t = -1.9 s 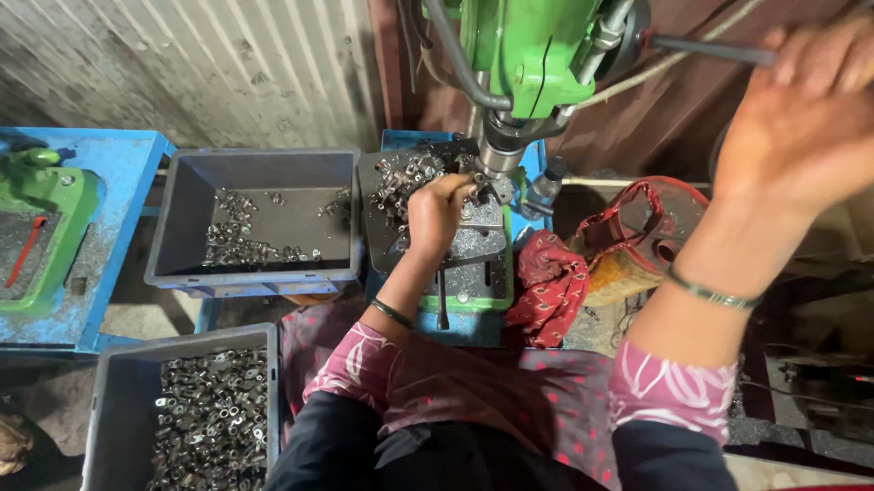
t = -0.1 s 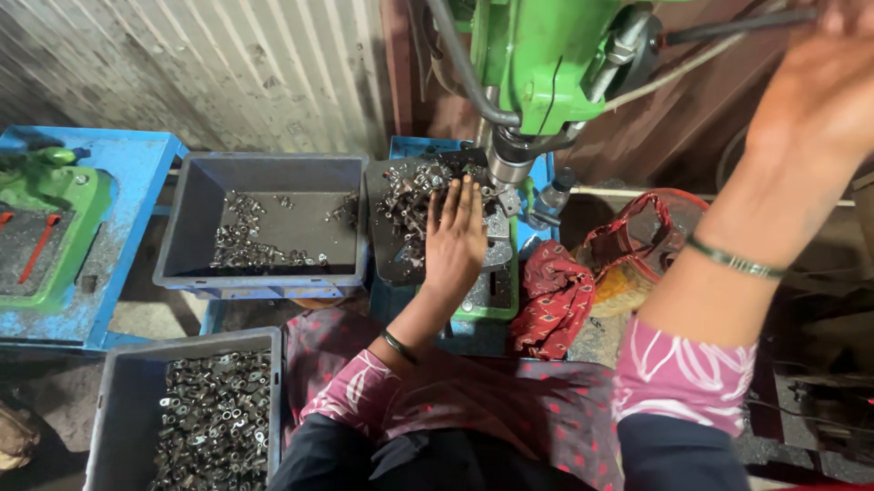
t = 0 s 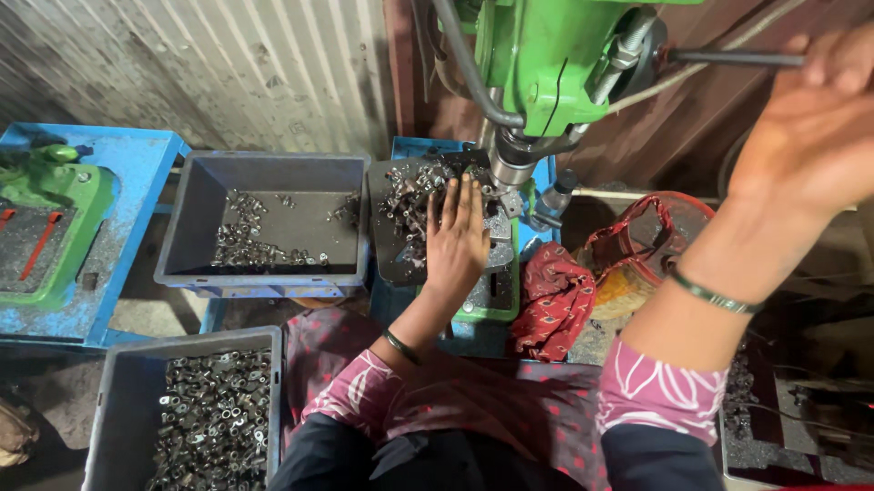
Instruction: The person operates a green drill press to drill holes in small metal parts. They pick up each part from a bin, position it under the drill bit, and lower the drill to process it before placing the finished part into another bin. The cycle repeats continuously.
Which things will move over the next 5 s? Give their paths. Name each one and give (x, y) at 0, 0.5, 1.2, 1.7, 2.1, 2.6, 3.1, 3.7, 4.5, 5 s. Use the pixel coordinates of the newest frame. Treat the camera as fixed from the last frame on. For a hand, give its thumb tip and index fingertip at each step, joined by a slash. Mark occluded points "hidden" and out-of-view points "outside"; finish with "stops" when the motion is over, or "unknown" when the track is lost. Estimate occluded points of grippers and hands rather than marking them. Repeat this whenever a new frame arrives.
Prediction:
black drill press feed lever: (765, 59) (733, 129) (769, 28) (770, 27) (767, 27) (764, 28) (763, 24) (738, 131) outside hidden
small metal ring part: hidden hidden hidden hidden (470, 196) (489, 198) stops
left hand: (485, 227)/(473, 183) (466, 223)/(470, 180) (445, 191)/(440, 187) (463, 218)/(453, 197) (470, 204)/(462, 188) (484, 210)/(479, 188) (490, 205)/(482, 188) (479, 213)/(474, 184) (479, 189)/(469, 201) (479, 205)/(474, 195)
right hand: outside/(836, 70) (870, 207)/(787, 198) outside/(867, 55) outside/(861, 50) outside/(862, 48) outside/(864, 46) outside/(866, 33) (869, 202)/(792, 188) outside unknown

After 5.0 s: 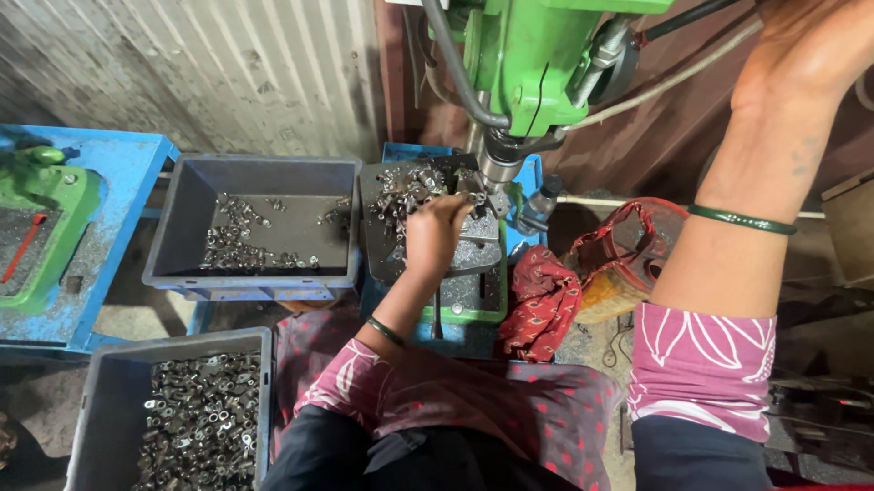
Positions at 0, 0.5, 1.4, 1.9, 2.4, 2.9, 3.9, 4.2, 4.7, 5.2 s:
black drill press feed lever: hidden hidden (706, 128) (732, 24) (734, 26) (727, 27) stops
left hand: (469, 208)/(463, 198) (475, 205)/(471, 195) (470, 202)/(466, 194) (349, 192)/(321, 167) (449, 205)/(443, 198) (467, 195)/(463, 185) (484, 238)/(469, 198) (464, 228)/(460, 211) (480, 224)/(476, 213) (472, 219)/(465, 200)

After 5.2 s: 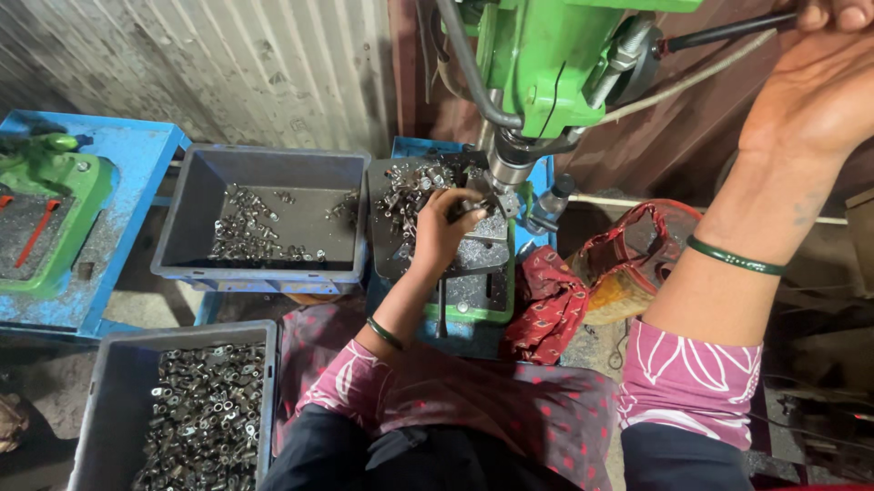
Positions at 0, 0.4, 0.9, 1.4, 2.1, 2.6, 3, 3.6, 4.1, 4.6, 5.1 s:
black drill press feed lever: (751, 26) (748, 25) (748, 28) (748, 27) (723, 135) (721, 132) (756, 24) (725, 132) (753, 27) (756, 35) (721, 136)
left hand: (481, 217)/(474, 198) (480, 208)/(471, 189) (491, 202)/(477, 190) (479, 204)/(479, 191) (474, 204)/(477, 189) (475, 203)/(478, 189) (473, 203)/(477, 188) (473, 200)/(472, 194) (470, 203)/(464, 194) (479, 208)/(474, 195) (471, 214)/(472, 181)
right hand: outside/(854, 41) outside/(854, 46) outside/(847, 53) outside/(849, 51) outside/(789, 183) outside/(784, 186) outside/(870, 49) (867, 179)/(795, 196) outside outside/(873, 48) (865, 199)/(784, 205)

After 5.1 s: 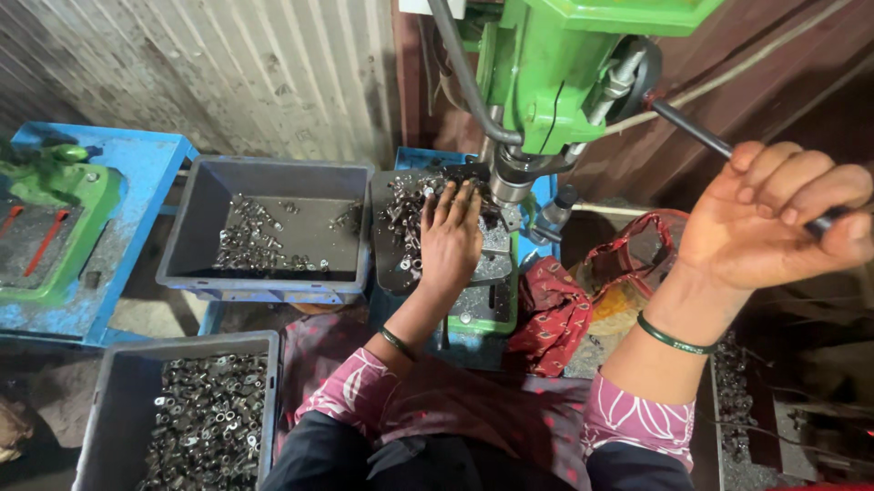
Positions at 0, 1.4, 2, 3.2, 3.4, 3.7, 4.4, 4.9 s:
black drill press feed lever: (724, 150) (725, 154) (761, 72) (761, 53) (762, 54) (761, 53) (762, 53) (730, 150)
left hand: (473, 225)/(474, 192) (464, 210)/(465, 188) (468, 210)/(465, 198) (485, 211)/(478, 193) stops
right hand: (871, 215)/(789, 220) (862, 210)/(777, 217) outside/(863, 113) outside/(864, 86) outside/(862, 87) outside/(856, 88) outside/(858, 91) outside/(788, 217)

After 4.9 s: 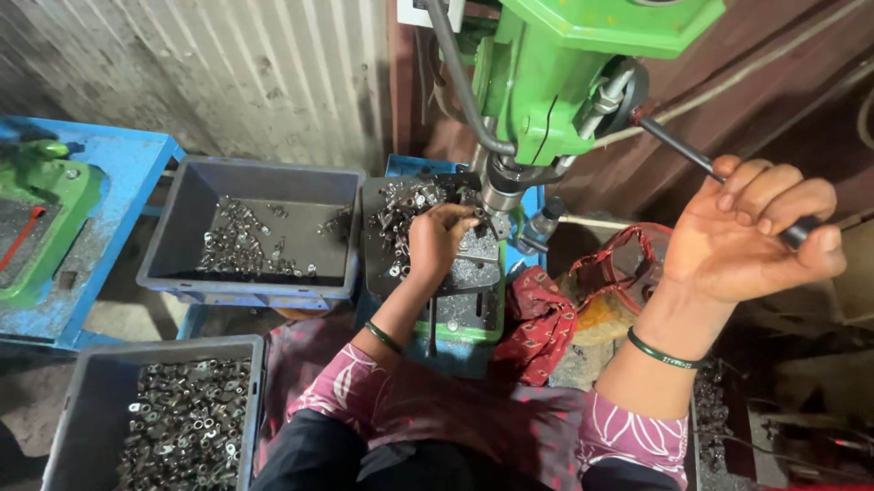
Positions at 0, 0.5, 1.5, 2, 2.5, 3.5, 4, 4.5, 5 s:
black drill press feed lever: (710, 166) (712, 163) (738, 82) (709, 169) (717, 166) (747, 81) (741, 87) (739, 88) (711, 167)
left hand: (475, 222)/(470, 211) (468, 216)/(466, 210) (472, 228)/(469, 214) (476, 233)/(468, 202) (449, 225)/(434, 217) (454, 225)/(454, 214) (471, 228)/(464, 212) stops
right hand: (843, 228)/(763, 232) (856, 220)/(771, 221) outside/(828, 114) (845, 237)/(762, 234) (857, 229)/(780, 224) outside/(841, 119) outside/(829, 121) outside/(827, 130) (850, 233)/(766, 232)

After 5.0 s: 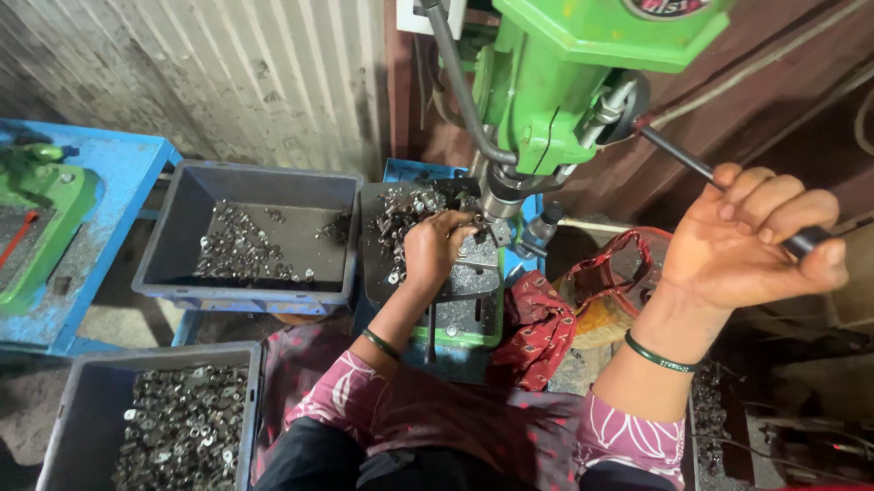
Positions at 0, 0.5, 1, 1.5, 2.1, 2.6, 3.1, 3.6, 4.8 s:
black drill press feed lever: (710, 176) (709, 176) (734, 82) (741, 101) (708, 177) (737, 138) (744, 96) stops
small metal ring part: (479, 222) (480, 221) (462, 219) (476, 220) (476, 220) (478, 220) hidden hidden hidden
left hand: (473, 230)/(467, 219) (473, 228)/(468, 217) (459, 220)/(451, 220) (464, 232)/(466, 213) (462, 249)/(466, 210) (461, 231)/(460, 210) (424, 220)/(417, 205) (413, 211)/(406, 199) (470, 230)/(463, 220)
right hand: (850, 244)/(765, 241) (847, 247)/(764, 240) outside/(831, 103) outside/(823, 136) (838, 251)/(759, 240) outside/(808, 187) (860, 95)/(830, 136) (865, 100)/(831, 143) (864, 116)/(821, 153)

